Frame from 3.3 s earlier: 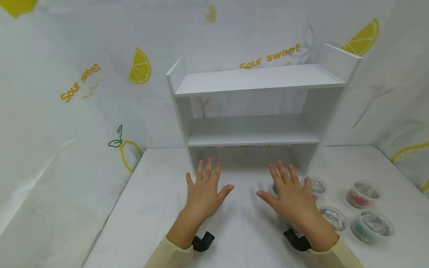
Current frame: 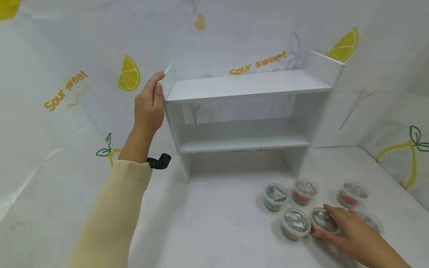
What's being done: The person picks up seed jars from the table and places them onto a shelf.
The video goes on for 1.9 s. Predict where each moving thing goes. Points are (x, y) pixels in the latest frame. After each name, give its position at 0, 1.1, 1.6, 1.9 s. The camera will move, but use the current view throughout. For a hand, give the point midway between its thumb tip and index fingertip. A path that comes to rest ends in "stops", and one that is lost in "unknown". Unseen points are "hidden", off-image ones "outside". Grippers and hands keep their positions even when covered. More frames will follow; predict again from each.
red and black label seed jar: (324, 223) (325, 195) (313, 114) (304, 77)
right hand: (327, 220) (335, 187) (326, 101) (317, 61)

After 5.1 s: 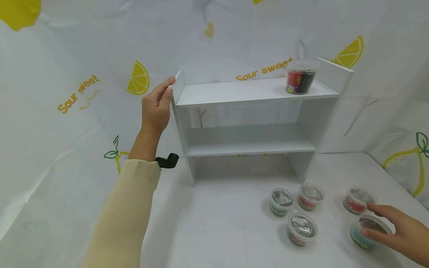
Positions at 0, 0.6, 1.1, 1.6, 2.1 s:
teal and black label seed jar: (369, 233) (370, 233) (367, 201) (344, 142) (301, 97)
right hand: (371, 218) (374, 226) (370, 187) (343, 134) (301, 85)

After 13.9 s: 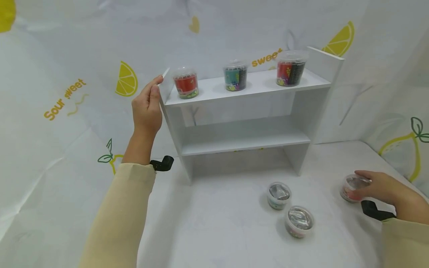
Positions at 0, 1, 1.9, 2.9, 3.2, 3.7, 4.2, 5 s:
red label seed jar: (355, 188) (330, 160) (284, 130) (281, 127) stops
right hand: (360, 182) (335, 151) (287, 122) (292, 120) (303, 133) (311, 180) (304, 211) (303, 223)

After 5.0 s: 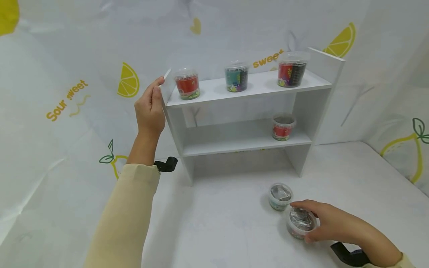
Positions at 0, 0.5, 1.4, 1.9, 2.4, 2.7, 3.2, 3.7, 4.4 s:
red label seed jar: (301, 223) (301, 223) (303, 214) (281, 177) (246, 136) (238, 134) (233, 132) stops
right hand: (304, 224) (303, 223) (307, 209) (286, 171) (250, 128) (241, 125) (235, 123) (249, 130) (280, 184)

